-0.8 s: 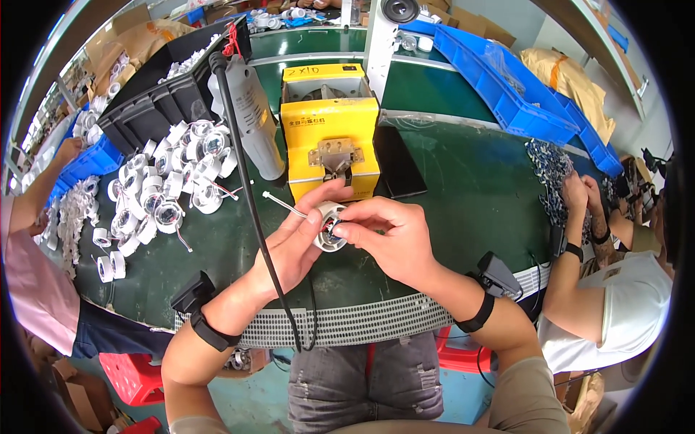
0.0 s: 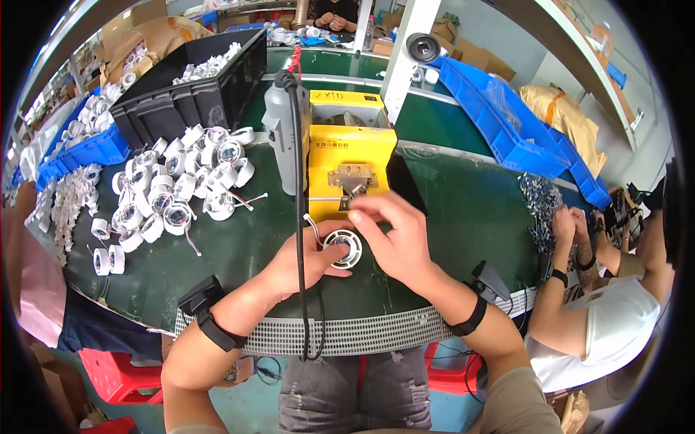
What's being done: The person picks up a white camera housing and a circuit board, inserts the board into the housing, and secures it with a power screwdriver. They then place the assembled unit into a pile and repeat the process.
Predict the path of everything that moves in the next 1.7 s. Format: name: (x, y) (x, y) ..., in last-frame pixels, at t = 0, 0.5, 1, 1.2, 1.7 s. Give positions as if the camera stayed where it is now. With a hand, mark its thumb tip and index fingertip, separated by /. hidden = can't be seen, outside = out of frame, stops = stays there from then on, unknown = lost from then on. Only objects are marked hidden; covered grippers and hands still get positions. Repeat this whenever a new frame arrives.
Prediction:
gray power screwdriver: (287, 132) (401, 112) (419, 110) stops
left hand: (350, 246)/(357, 228) (336, 233)/(344, 223) stops
right hand: (351, 223)/(354, 201) (354, 135)/(381, 104) (383, 115)/(397, 103) stops

